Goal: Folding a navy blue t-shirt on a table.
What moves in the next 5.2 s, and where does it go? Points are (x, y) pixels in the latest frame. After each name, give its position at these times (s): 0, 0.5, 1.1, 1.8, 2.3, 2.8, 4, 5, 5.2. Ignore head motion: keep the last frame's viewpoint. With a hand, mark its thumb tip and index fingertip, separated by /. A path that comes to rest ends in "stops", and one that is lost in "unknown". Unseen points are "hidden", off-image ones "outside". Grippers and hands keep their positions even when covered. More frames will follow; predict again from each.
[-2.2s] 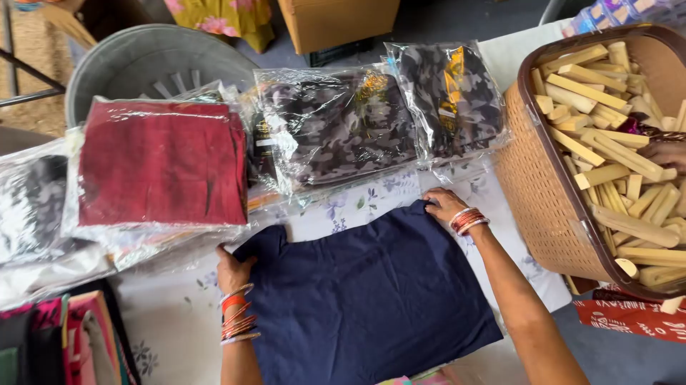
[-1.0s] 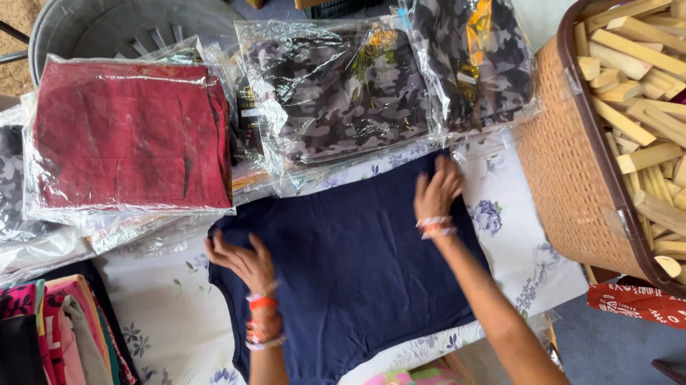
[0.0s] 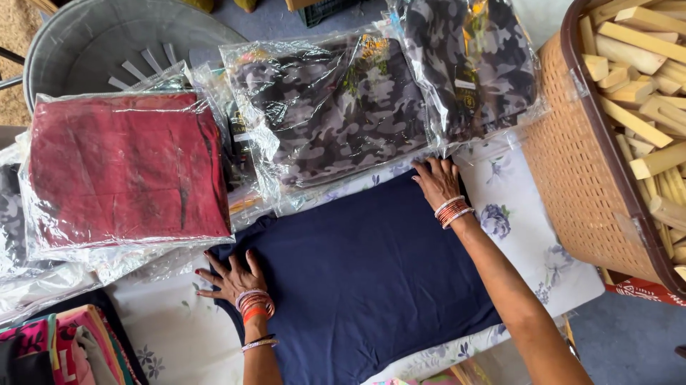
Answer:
left hand: (249, 253)/(238, 256) (246, 256)/(236, 259) (306, 223)/(293, 217) (294, 230)/(288, 225) (282, 220)/(274, 221) (330, 236)/(312, 212) (397, 365)/(394, 351) (379, 375)/(385, 361) (394, 340)/(394, 327)
right hand: (415, 177)/(413, 163) (416, 176)/(418, 165) (427, 174)/(443, 174) (448, 166)/(463, 158) (448, 164)/(461, 153) (394, 199)/(388, 175) (486, 289)/(499, 284) (491, 301)/(508, 287) (490, 304)/(507, 287)

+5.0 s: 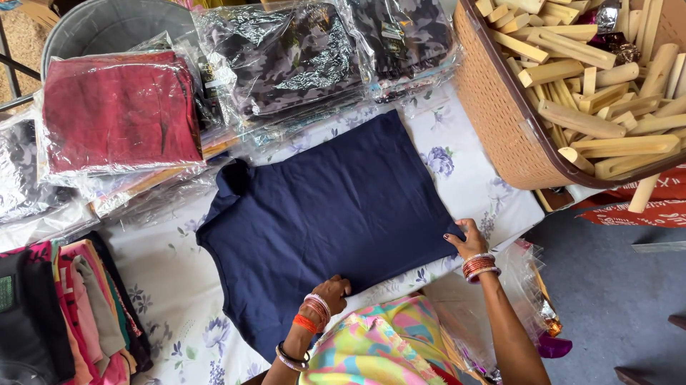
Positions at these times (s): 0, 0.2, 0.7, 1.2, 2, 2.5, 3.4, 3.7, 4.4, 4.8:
navy blue t-shirt: (327, 219) (326, 219) (326, 221) (322, 208) (327, 209) (340, 196) (336, 205) (338, 211) stops
left hand: (342, 299)/(348, 288) (353, 265)/(354, 255) (392, 281)/(392, 249) (404, 191)/(408, 172) (388, 122)/(384, 121) (377, 117)/(375, 108) (391, 147)/(403, 133) (341, 142)/(333, 134) stops
right hand: (446, 236)/(460, 223) (445, 239)/(459, 223) (447, 240)/(453, 229) (424, 243)/(427, 225) (438, 263)/(442, 260) (458, 258)/(467, 260) (461, 249)/(478, 243) (398, 280)/(391, 269) (404, 282)/(398, 283) (404, 260)/(404, 248)

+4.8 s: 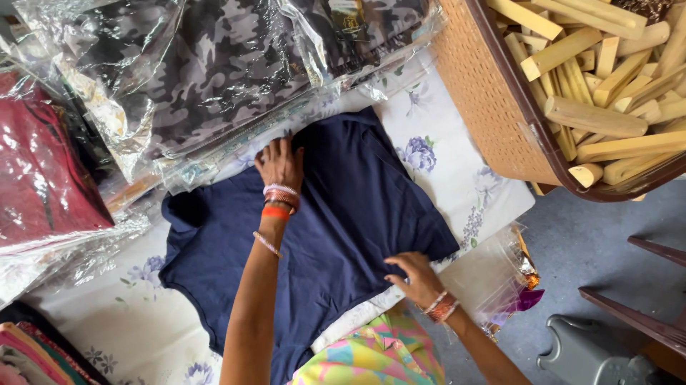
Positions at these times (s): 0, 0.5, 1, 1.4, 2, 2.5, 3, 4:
navy blue t-shirt: (309, 233) (314, 231) (306, 231) (300, 246) (307, 248) (299, 245) (279, 255) (295, 251)
left hand: (300, 147)/(288, 135) (251, 172)/(249, 163) (342, 309)/(331, 294) (340, 323)/(339, 313) (341, 334)/(342, 326) (232, 364)/(214, 377) (229, 368)/(227, 373) (249, 347)/(217, 349)
right hand: (388, 282)/(386, 267) (433, 274)/(425, 270) (364, 264)/(358, 254) (336, 131)/(332, 113) (350, 108)/(351, 102) (236, 252)/(227, 249) (141, 241)/(138, 238) (266, 340)/(241, 325)

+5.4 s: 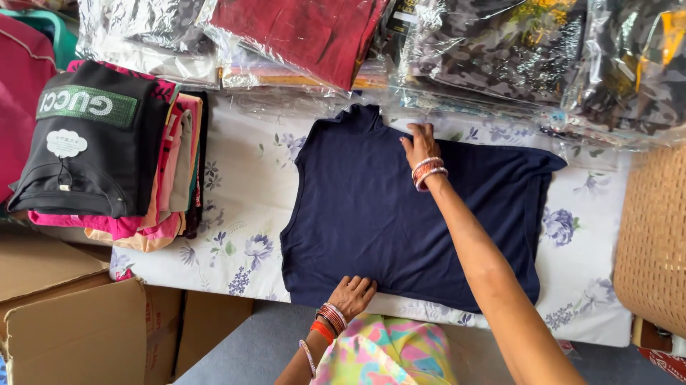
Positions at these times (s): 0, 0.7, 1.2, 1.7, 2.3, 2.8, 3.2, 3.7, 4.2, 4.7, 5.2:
navy blue t-shirt: (413, 216) (412, 217) (415, 218) (421, 221) (425, 225) (417, 220) (417, 216) (429, 223) stops
left hand: (364, 294)/(373, 283) (365, 275)/(364, 268) (316, 249)/(299, 228) (299, 246)/(277, 236) (312, 247)/(301, 233) (367, 290)/(370, 284) (362, 289)/(367, 284) (403, 259)/(411, 236) (415, 257)/(415, 225) (386, 300)/(401, 280) (403, 240)/(401, 214)
right hand: (401, 138)/(408, 126) (395, 148)/(404, 128) (514, 272)/(540, 257) (512, 298)/(532, 310) (531, 298)/(558, 298) (505, 328)/(512, 321) (518, 335)/(518, 331) (458, 287)/(472, 268) (494, 332)/(519, 315) (448, 280)/(459, 250) (439, 255)/(455, 225)

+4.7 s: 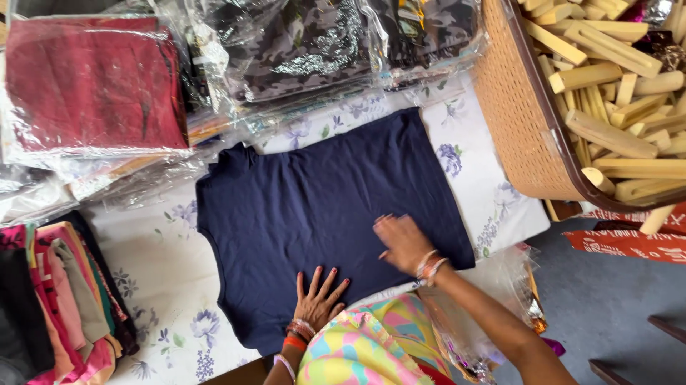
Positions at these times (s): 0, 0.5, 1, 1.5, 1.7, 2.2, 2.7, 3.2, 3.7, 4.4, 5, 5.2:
left hand: (344, 304)/(346, 279) (323, 246)/(309, 225) (301, 218)/(278, 199) (307, 179)/(285, 159) (306, 175)/(282, 156) (236, 209)/(217, 201) (238, 204)/(211, 194) (240, 199)/(220, 187) (222, 201)/(201, 190) (250, 260)/(229, 247) (338, 266)/(316, 244) (292, 282)/(270, 266)
right hand: (382, 256)/(377, 226) (362, 240)/(360, 208) (410, 143)/(421, 116) (400, 128)/(411, 101) (402, 119)/(414, 92) (377, 150)/(382, 120) (383, 136)/(399, 108) (379, 144)/(391, 118) (395, 130)/(410, 104) (425, 196)/(445, 171) (327, 268)/(324, 243) (383, 246)/(386, 217)

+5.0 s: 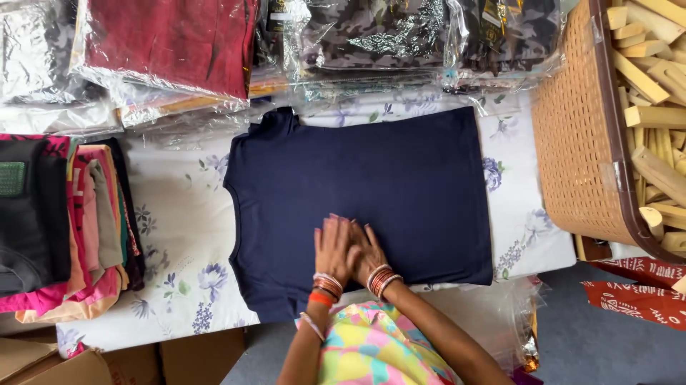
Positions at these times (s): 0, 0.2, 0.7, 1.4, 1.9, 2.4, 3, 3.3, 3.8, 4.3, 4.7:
left hand: (358, 247)/(344, 220) (309, 250)/(291, 229) (277, 248)/(253, 231) (254, 240)/(231, 224) (339, 216)/(318, 191) (287, 177)/(266, 158) (348, 181)/(341, 154) (248, 157)/(232, 138) (267, 159)/(247, 141) (268, 220)/(248, 204) (267, 219)/(245, 203)
right hand: (348, 246)/(352, 221) (407, 241)/(419, 213) (473, 236)/(507, 223) (439, 217)/(462, 194) (361, 226)/(367, 195) (460, 148)/(485, 125) (353, 184)/(352, 155) (428, 126)/(445, 100) (415, 134)/(428, 108) (458, 189)/(484, 169) (471, 185)/(501, 168)

